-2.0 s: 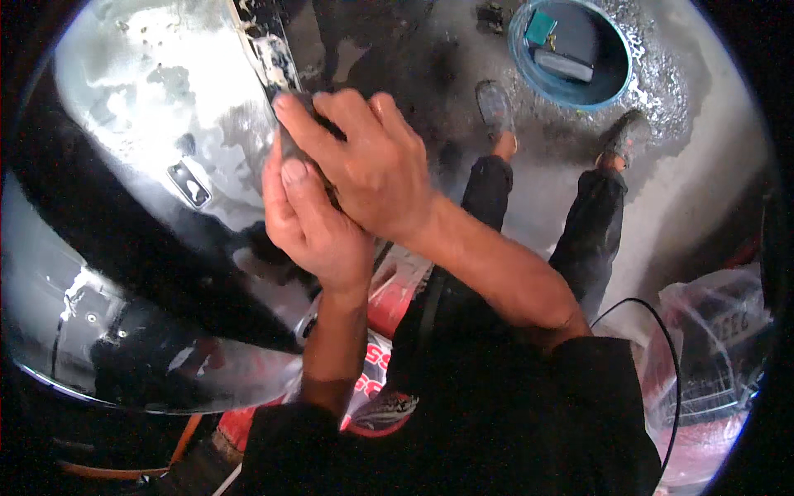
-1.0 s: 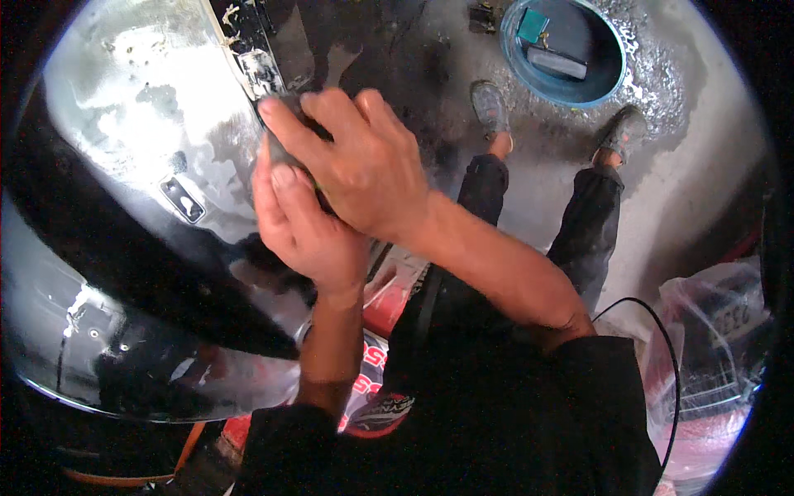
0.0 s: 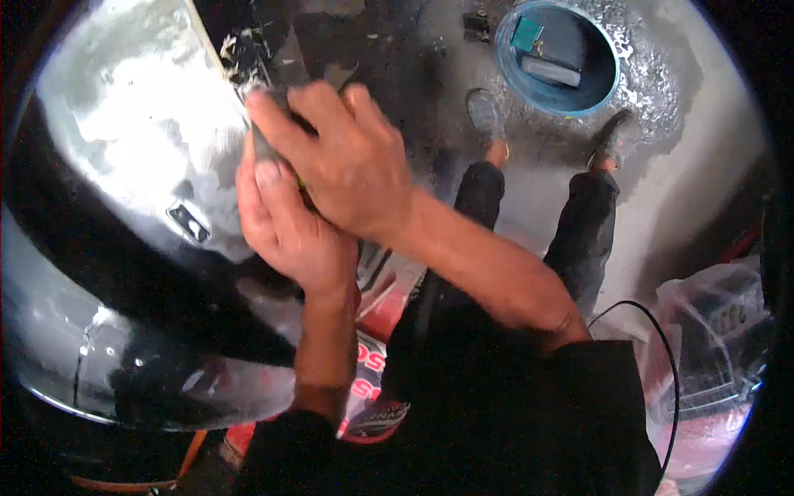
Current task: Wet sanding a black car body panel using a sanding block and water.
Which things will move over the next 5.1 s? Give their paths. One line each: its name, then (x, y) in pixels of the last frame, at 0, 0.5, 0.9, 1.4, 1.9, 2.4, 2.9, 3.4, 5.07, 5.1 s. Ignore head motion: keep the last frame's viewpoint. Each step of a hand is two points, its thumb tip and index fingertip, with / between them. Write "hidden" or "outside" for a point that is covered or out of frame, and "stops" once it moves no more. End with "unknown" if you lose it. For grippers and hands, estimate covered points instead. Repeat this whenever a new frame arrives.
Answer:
metal scraper with yellow-green grip: (280, 134) (275, 133) (261, 128) (259, 127) (290, 134) (271, 112) (282, 109) (280, 88) (279, 105) (276, 91)
left hand: (268, 159)/(268, 115) (254, 175)/(248, 133) (246, 159)/(242, 109) (248, 156)/(251, 110) (268, 141)/(265, 100) (254, 113)/(260, 81) (267, 130)/(266, 89) (271, 122)/(263, 86) (261, 129)/(255, 90) (261, 127)/(256, 88)
right hand: (283, 163)/(264, 112) (274, 174)/(253, 117) (259, 152)/(236, 102) (269, 150)/(243, 96) (286, 139)/(263, 88) (271, 118)/(259, 65) (284, 128)/(261, 75) (288, 115)/(263, 63) (283, 123)/(259, 72) (282, 120)/(258, 68)

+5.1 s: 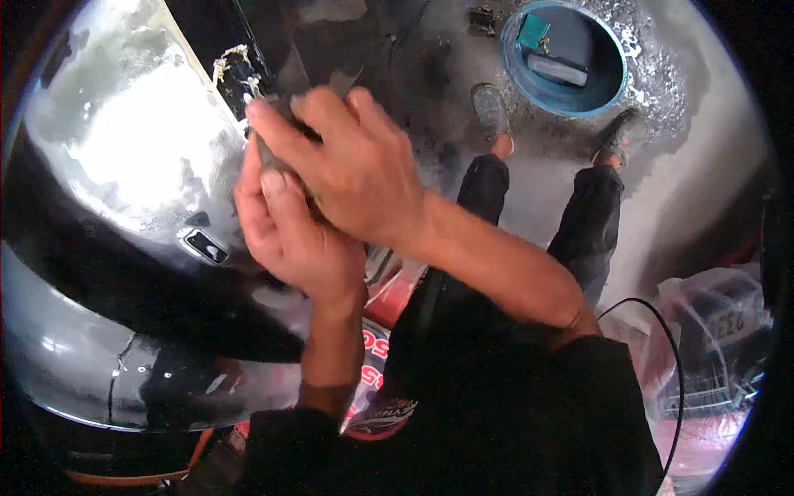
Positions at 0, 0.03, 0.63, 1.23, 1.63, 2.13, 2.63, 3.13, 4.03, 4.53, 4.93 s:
metal scraper with yellow-green grip: (280, 144) (277, 130) (265, 118) (263, 115) (267, 132) (283, 138) (260, 103) (249, 72) (276, 139) (271, 124) (273, 156)
left hand: (265, 171)/(255, 127) (264, 168)/(256, 124) (256, 154)/(248, 111) (254, 129)/(247, 87) (256, 156)/(247, 114) (265, 149)/(254, 112) (256, 131)/(251, 91) (245, 107)/(241, 68) (269, 165)/(258, 122) (265, 161)/(252, 119) (267, 177)/(253, 136)
right hand: (286, 161)/(258, 114) (285, 157)/(257, 109) (270, 148)/(251, 95) (277, 119)/(240, 69) (276, 145)/(244, 98) (289, 136)/(254, 88) (273, 125)/(239, 72) (263, 112)/(234, 64) (290, 157)/(251, 114) (274, 159)/(250, 113) (286, 167)/(250, 127)

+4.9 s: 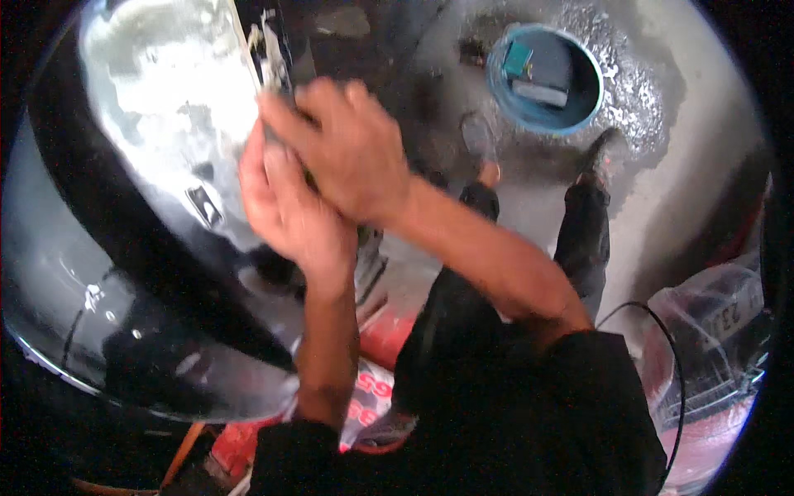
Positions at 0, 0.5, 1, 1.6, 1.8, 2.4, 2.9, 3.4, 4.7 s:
metal scraper with yellow-green grip: (284, 130) (272, 112) (271, 106) (294, 148) (297, 150) (284, 124) (266, 94) (400, 37) (619, 124)
left hand: (277, 145)/(268, 112) (265, 137)/(260, 105) (261, 109)/(259, 84) (282, 169)/(278, 130) (287, 172)/(278, 134) (266, 129)/(265, 98) (255, 111)/(261, 82) (383, 120)/(332, 81) (555, 335)/(553, 330)
right hand: (293, 145)/(269, 101) (283, 135)/(254, 95) (274, 121)/(258, 81) (297, 165)/(276, 124) (296, 170)/(277, 132) (277, 142)/(264, 97) (273, 126)/(260, 79) (383, 56)/(381, 10) (619, 114)/(617, 120)

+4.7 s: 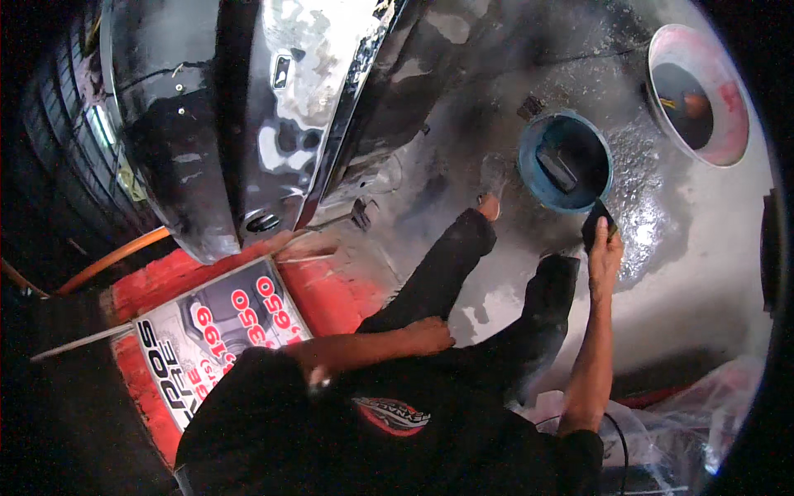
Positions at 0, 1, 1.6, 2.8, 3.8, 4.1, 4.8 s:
metal scraper with yellow-green grip: (598, 226) (604, 170) (602, 147) (605, 140) (521, 80) (428, 73) (384, 58)
left hand: (445, 347)/(446, 343) (492, 287)/(506, 278) (571, 202)/(579, 183) (387, 135)/(343, 131) (518, 110)/(484, 69) (422, 97)/(420, 66) (378, 74)/(387, 55)
right hand: (601, 217)/(600, 223) (600, 173)/(608, 171) (600, 154)/(603, 151) (599, 139)/(606, 138) (522, 95)/(521, 71) (453, 92)/(423, 62) (406, 75)/(375, 53)

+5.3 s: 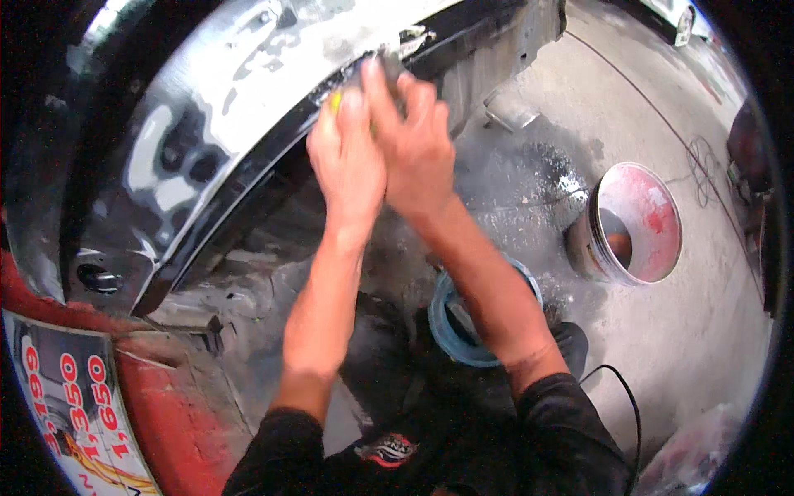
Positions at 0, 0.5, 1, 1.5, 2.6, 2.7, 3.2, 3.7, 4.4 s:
metal scraper with yellow-green grip: (367, 84) (365, 94) (388, 69) (381, 77) (405, 43) (393, 69) (397, 66) (395, 61) (378, 86)
left hand: (348, 97)/(367, 105) (354, 92)/(370, 96) (380, 71)/(390, 81) (360, 85)/(375, 85) (387, 57)/(393, 69) (386, 70)/(392, 77) (389, 75)/(397, 78) (387, 73)/(395, 79) (385, 81)/(384, 77)
right hand: (371, 122)/(368, 69) (375, 122)/(371, 70) (393, 101)/(394, 47) (379, 118)/(376, 65) (396, 92)/(398, 40) (400, 100)/(401, 50) (390, 105)/(397, 56) (383, 111)/(388, 61) (382, 108)/(387, 61)

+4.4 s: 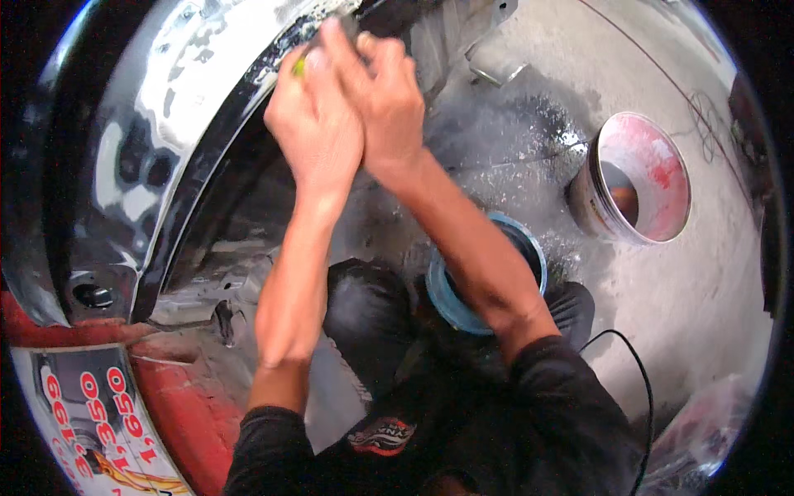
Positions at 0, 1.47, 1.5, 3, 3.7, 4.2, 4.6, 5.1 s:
metal scraper with yellow-green grip: (328, 47) (341, 44) (338, 35) (346, 49) (353, 34) (356, 28) (353, 17) (347, 53)
left hand: (330, 40)/(333, 37) (327, 43)/(343, 37) (326, 40)/(342, 37) (332, 37)/(353, 39) (335, 29)/(358, 43) (338, 29)/(359, 32) (334, 20)/(351, 22) (331, 59)/(346, 48)
right hand: (339, 71)/(332, 20) (345, 72)/(333, 26) (345, 68)/(333, 23) (356, 63)/(338, 19) (362, 47)/(348, 1) (358, 55)/(344, 10) (357, 41)/outside (354, 80)/(331, 34)

